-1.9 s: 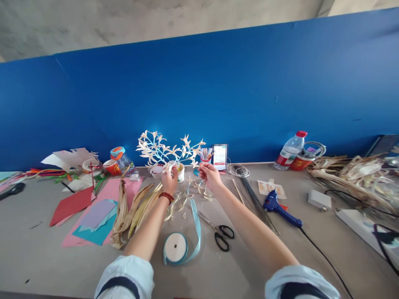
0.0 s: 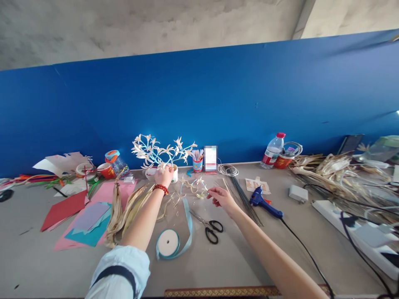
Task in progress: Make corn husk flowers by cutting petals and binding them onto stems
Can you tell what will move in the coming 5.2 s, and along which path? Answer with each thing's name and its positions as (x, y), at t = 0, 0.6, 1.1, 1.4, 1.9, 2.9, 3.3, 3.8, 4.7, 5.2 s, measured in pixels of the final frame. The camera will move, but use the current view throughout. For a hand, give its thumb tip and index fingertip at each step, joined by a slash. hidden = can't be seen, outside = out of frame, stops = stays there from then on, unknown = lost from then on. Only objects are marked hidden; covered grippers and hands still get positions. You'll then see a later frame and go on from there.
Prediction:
light blue ribbon spool: (168, 243) (168, 243) (168, 243) (168, 243) (168, 243) (172, 245) (162, 243) (154, 238) stops
left hand: (172, 168)/(173, 170) (163, 169)/(164, 169) (153, 176)/(154, 175) (177, 187)/(178, 188) (194, 174)/(195, 172) (185, 249)/(186, 230) (165, 244)/(172, 241) (179, 211)/(180, 215) (157, 200)/(155, 206) (161, 198)/(160, 204)
right hand: (208, 192)/(209, 193) (208, 194)/(208, 198) (209, 194)/(209, 198) (215, 190)/(214, 193) (215, 198)/(210, 195) (211, 200)/(208, 201) (204, 212)/(200, 211) (205, 220)/(200, 218) (204, 217)/(202, 217) (203, 212)/(202, 214)

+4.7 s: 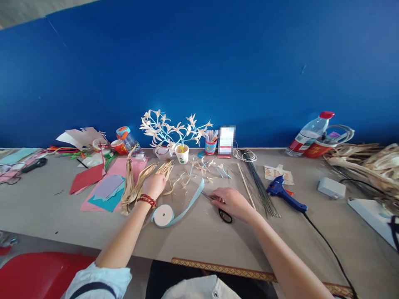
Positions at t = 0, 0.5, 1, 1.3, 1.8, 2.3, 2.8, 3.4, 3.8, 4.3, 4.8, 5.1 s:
black-handled scissors: (220, 208) (220, 208) (220, 208) (220, 208) (220, 208) (220, 208) (230, 211) (202, 199) (205, 206) (208, 210) stops
narrow corn husk strip: (167, 173) (167, 177) (196, 186) (198, 186) (205, 187) (204, 192) (189, 179) (178, 178) (180, 175) (183, 175) (185, 177) (181, 176)
left hand: (167, 178)/(164, 184) (170, 178)/(169, 183) (197, 182)/(195, 188) (198, 184)/(200, 188) (205, 194)/(207, 196) (203, 193)/(203, 198) (199, 189)/(197, 194) (188, 180)/(189, 181) (187, 179)/(188, 181) (188, 182)/(186, 188) (189, 184)/(187, 190) (188, 180)/(187, 186)
right hand: (214, 200)/(211, 199) (213, 196)/(211, 196) (201, 202)/(205, 205) (205, 200)/(207, 200) (208, 197)/(209, 202) (211, 197)/(215, 204) (240, 217)/(241, 217) (204, 204)/(205, 208) (211, 213)/(210, 217) (211, 217)/(217, 219) (208, 217)/(220, 217) (210, 215)/(222, 215)

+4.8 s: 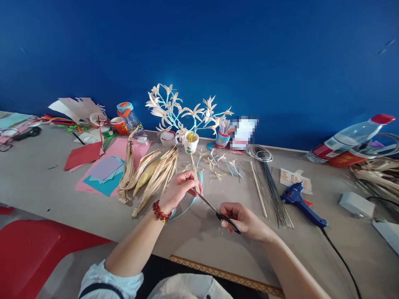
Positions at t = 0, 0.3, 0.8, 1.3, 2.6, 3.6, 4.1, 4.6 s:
black-handled scissors: (219, 214) (220, 213) (216, 207) (216, 206) (219, 207) (219, 207) (220, 207) (230, 197)
narrow corn husk strip: (195, 173) (191, 170) (193, 175) (192, 174) (199, 173) (202, 174) (204, 175) (216, 210)
left hand: (199, 181)/(195, 187) (198, 177)/(196, 183) (202, 180)/(203, 184) (202, 180)/(203, 183) (208, 187)/(208, 195) (206, 188)/(205, 198) (205, 187)/(205, 198) (218, 204)/(212, 211)
right hand: (218, 223)/(230, 223) (221, 221)/(232, 220) (215, 214)/(220, 215) (216, 210)/(219, 215) (217, 216)/(225, 217) (212, 216)/(227, 216) (213, 215)/(229, 215) (219, 209)/(228, 206)

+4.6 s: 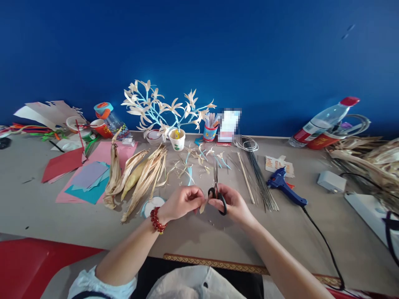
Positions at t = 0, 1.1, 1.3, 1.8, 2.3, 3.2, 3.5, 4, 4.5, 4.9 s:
black-handled scissors: (216, 189) (211, 193) (207, 197) (208, 198) (209, 199) (210, 202) stops
narrow corn husk strip: (204, 203) (190, 179) (189, 179) (190, 181) (189, 180) (192, 185) stops
left hand: (205, 198)/(201, 205) (193, 180)/(196, 183) (192, 179)/(196, 181) (194, 181)/(197, 185) (193, 182)/(194, 185) (197, 189)/(197, 195) stops
right hand: (207, 202)/(215, 199) (209, 199)/(214, 201) (206, 205)/(212, 206) (206, 207)/(215, 206) (207, 209)/(218, 208) (206, 215)/(218, 209) (208, 217)/(221, 209) stops

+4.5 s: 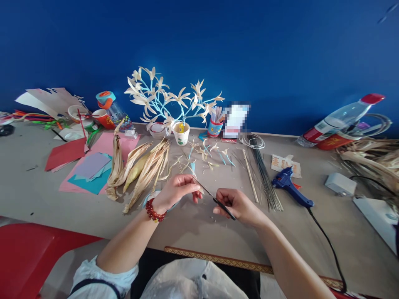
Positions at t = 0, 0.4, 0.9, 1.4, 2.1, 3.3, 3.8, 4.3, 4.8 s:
narrow corn husk strip: (196, 182) (196, 182) (196, 182) (196, 182) (210, 200) (194, 177) stops
left hand: (200, 187)/(199, 193) (200, 187)/(199, 194) (200, 186)/(199, 193) (200, 186)/(199, 194) (211, 209)/(211, 214) (198, 181)/(200, 186) stops
right hand: (211, 214)/(225, 207) (211, 213)/(225, 207) (210, 213)/(225, 207) (211, 212)/(225, 206) (208, 203)/(217, 196) (209, 207)/(216, 205) stops

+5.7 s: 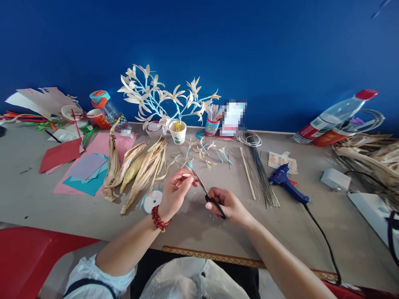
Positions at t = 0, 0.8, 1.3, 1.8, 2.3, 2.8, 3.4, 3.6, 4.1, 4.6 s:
black-handled scissors: (208, 196) (212, 197) (213, 198) (212, 198) (211, 197) (213, 197) (220, 187) (216, 191) (224, 183) (214, 196)
narrow corn husk strip: (188, 175) (191, 177) (196, 183) (196, 183) (196, 183) (196, 183) (207, 197) (209, 196) (209, 193) (193, 182)
left hand: (194, 177)/(195, 181) (194, 179)/(197, 186) (199, 187)/(201, 194) (198, 187)/(200, 193) (198, 187)/(199, 194) (198, 187)/(199, 194) (203, 200)/(203, 207) (207, 202)/(203, 210) (206, 191)/(205, 198) (197, 183)/(194, 189)
right hand: (204, 205)/(214, 204) (206, 208)/(222, 203) (207, 212)/(222, 203) (206, 211)/(221, 203) (205, 211)/(221, 204) (206, 208)/(223, 202) (208, 198)/(215, 189) (206, 200)/(214, 192) (211, 194)/(219, 187) (213, 208)/(218, 204)

